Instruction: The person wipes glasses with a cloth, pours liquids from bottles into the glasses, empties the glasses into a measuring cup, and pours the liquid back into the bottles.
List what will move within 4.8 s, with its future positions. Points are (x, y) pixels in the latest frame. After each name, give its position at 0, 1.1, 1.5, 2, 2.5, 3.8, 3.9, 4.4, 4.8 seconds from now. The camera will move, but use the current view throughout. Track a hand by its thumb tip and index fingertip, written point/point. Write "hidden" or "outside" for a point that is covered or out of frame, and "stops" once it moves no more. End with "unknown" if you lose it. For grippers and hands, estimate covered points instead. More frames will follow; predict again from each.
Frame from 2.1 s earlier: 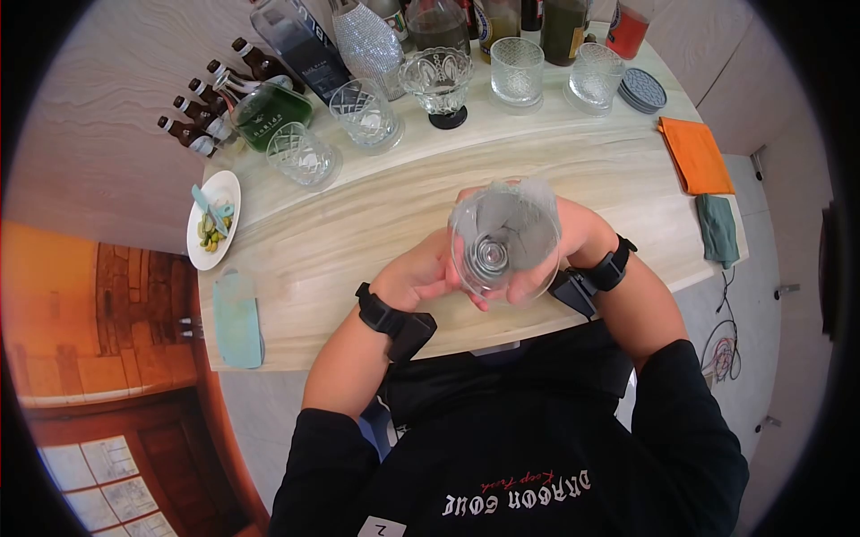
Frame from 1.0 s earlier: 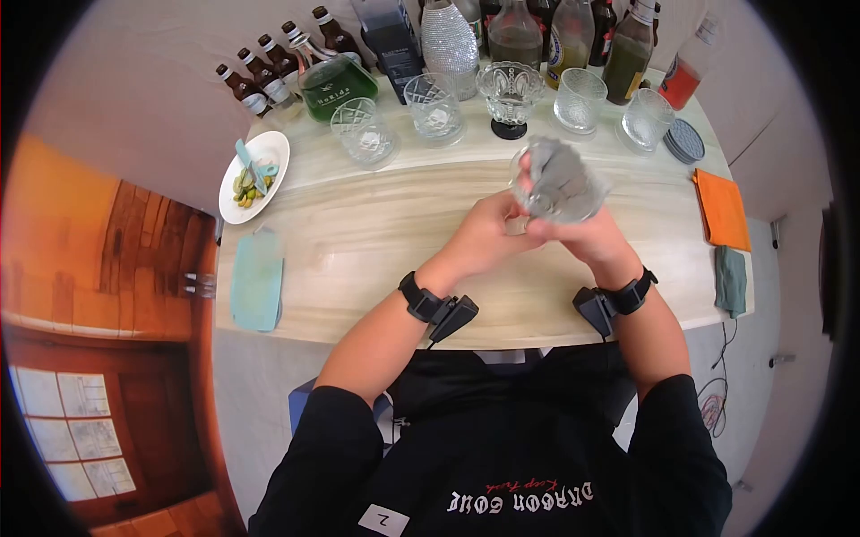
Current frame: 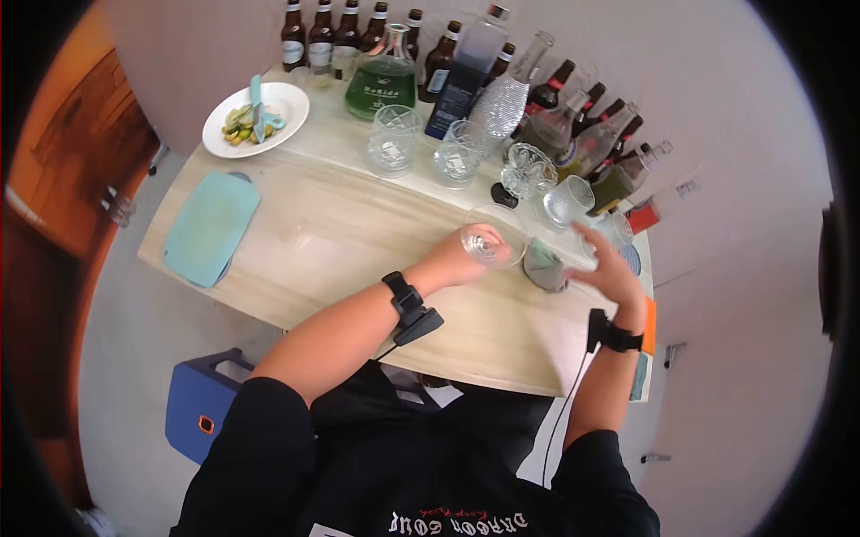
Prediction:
clear martini glass: (489, 246) (528, 253) (528, 251) (529, 253) (528, 253) (510, 239) (516, 246) stops
glass decanter of green liquid: (382, 83) (382, 83) (373, 85) (377, 90) (375, 89) (600, 296) (600, 304) stops
left hand: (500, 254)/(498, 257) (500, 264)/(500, 265) (500, 263)/(502, 265) (505, 263)/(499, 262) (507, 263)/(498, 259) (514, 244)/(482, 257) (517, 250)/(483, 263) stops
right hand: (565, 275)/(575, 223) (364, 44)/(380, 54) (370, 50)/(379, 56) (363, 50)/(378, 55) (366, 45)/(369, 49) (577, 266)/(586, 259) (569, 273)/(578, 264) (558, 281)/(571, 269) (559, 279)/(568, 268)

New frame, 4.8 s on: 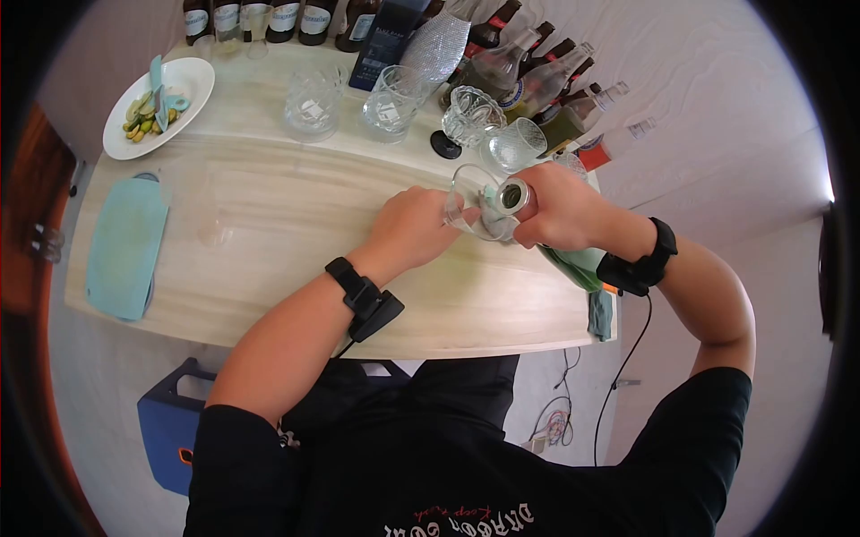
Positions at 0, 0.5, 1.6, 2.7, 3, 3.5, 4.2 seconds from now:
clear martini glass: (476, 204) (474, 202) (471, 200) (469, 192) (469, 190) (452, 189) (442, 191)
glass decanter of green liquid: (571, 258) (573, 255) (573, 254) (557, 251) (552, 250) (568, 205) (559, 184)
left hand: (475, 212)/(439, 227) (472, 216)/(446, 225) (465, 223)/(462, 211) (467, 218)/(462, 208) (470, 212)/(468, 201) (478, 202)/(466, 202) (467, 201)/(448, 204)
right hand: (527, 236)/(535, 221) (530, 236)/(535, 216) (527, 233)/(533, 216) (522, 230)/(527, 218) (526, 231)/(527, 217) (606, 190)/(584, 158) (613, 179)/(597, 148)

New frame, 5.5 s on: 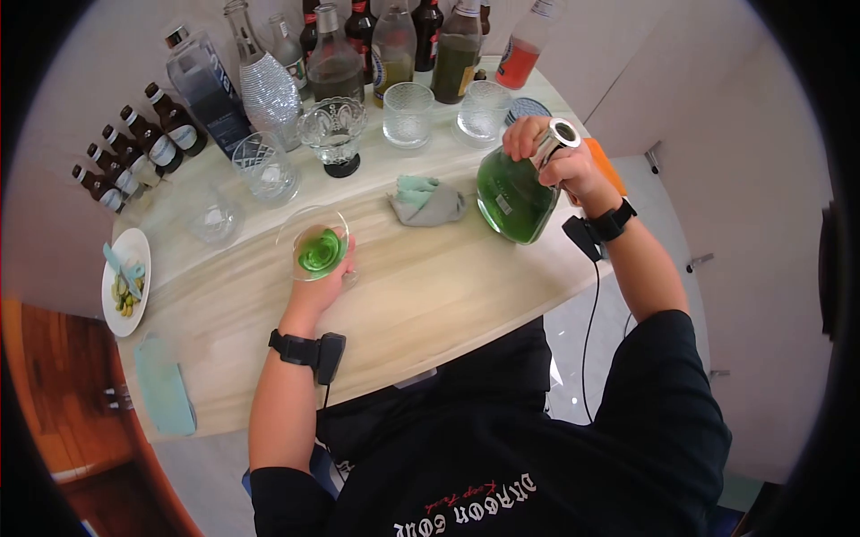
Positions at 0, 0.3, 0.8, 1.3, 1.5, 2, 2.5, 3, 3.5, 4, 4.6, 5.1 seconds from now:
grey and mint cloth: (427, 201) (427, 201) (416, 197) (363, 237) (367, 245) (380, 264) (441, 259) (436, 293) (503, 238) (500, 146) (526, 163) (368, 341)
left hand: (354, 244)/(347, 242) (354, 244)/(346, 243) (356, 240)/(348, 241) (357, 234)/(354, 245) (356, 236)/(356, 241) (355, 239)/(354, 237) (324, 287)/(309, 250) (437, 308)/(439, 283) (498, 257)/(498, 226) (527, 160)/(505, 146) (546, 181)/(528, 165) (381, 358)/(365, 342)
right hand: (548, 180)/(532, 157) (554, 178)/(536, 106) (422, 236)/(402, 212) (368, 232)/(359, 215) (366, 243)/(357, 226) (395, 249)/(383, 237) (472, 220)/(456, 205) (484, 247)/(487, 228) (522, 261)/(523, 246) (583, 189)/(605, 146) (535, 178)/(540, 145) (533, 182)/(538, 156)

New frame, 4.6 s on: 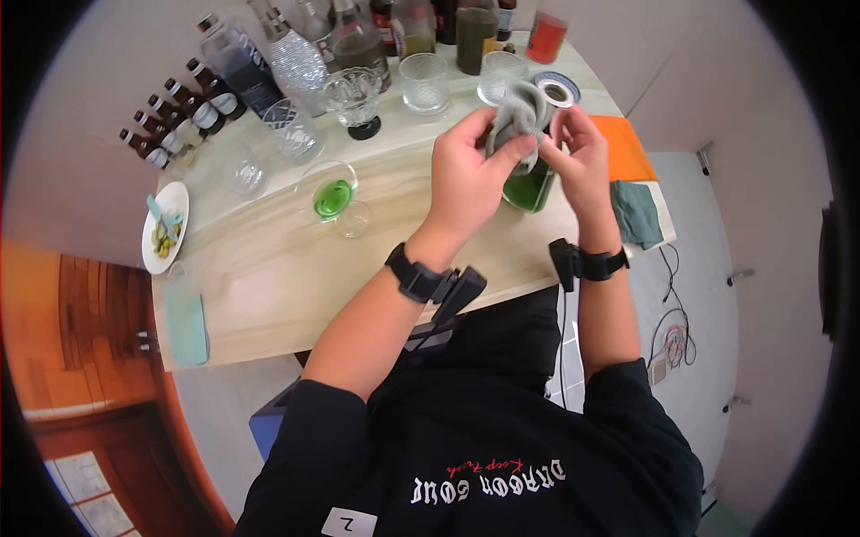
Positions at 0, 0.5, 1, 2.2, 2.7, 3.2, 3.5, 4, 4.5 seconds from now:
grey and mint cloth: (519, 124) (367, 286) (286, 299) (301, 287) (297, 287) (293, 286) (289, 282) (301, 229) (319, 184)
glass decanter of green liquid: (535, 168) (523, 167) (519, 174) (196, 127) (213, 128) stops
left hand: (531, 139)/(516, 124) (372, 304)/(359, 287) (285, 312)/(268, 301) (287, 316)/(283, 297) (285, 315)/(284, 307) (280, 309)/(277, 301) (273, 305)/(265, 287) (283, 249)/(279, 231) (307, 215)/(298, 191)
right hand: (534, 141)/(542, 110) (527, 144)/(536, 119) (527, 129)/(526, 122) (158, 108)/(171, 103) (176, 111)/(190, 104) (180, 111)/(199, 103) (155, 106)/(182, 84) (328, 186)/(322, 110) (352, 223)/(353, 176)

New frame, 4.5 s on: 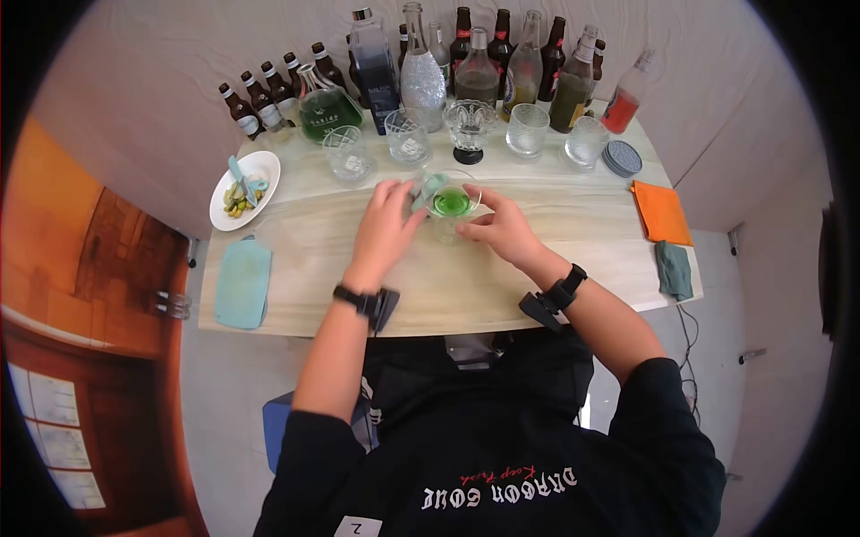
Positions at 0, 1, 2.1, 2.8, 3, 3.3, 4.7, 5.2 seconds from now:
clear martini glass: (451, 201) (457, 193) (444, 208) (434, 210) (435, 216) (425, 225) (394, 250) (404, 243)
translucent plastic measuring cup: (304, 242) (368, 245) (426, 241) (437, 242) (439, 245) (441, 251) stops
left hand: (419, 212)/(417, 189) (383, 255)/(372, 218) (425, 264)/(414, 231) (432, 270)/(424, 241) (434, 276)/(427, 248) (436, 282)/(428, 254) (434, 284)/(419, 267) (436, 285)/(420, 265)
right hand: (459, 229)/(463, 191) (459, 216)/(448, 207) (486, 214)/(474, 202) (484, 196)/(458, 183) (483, 195)/(454, 181) (474, 195)/(459, 187) (444, 206)/(424, 202) (454, 214)/(430, 207)

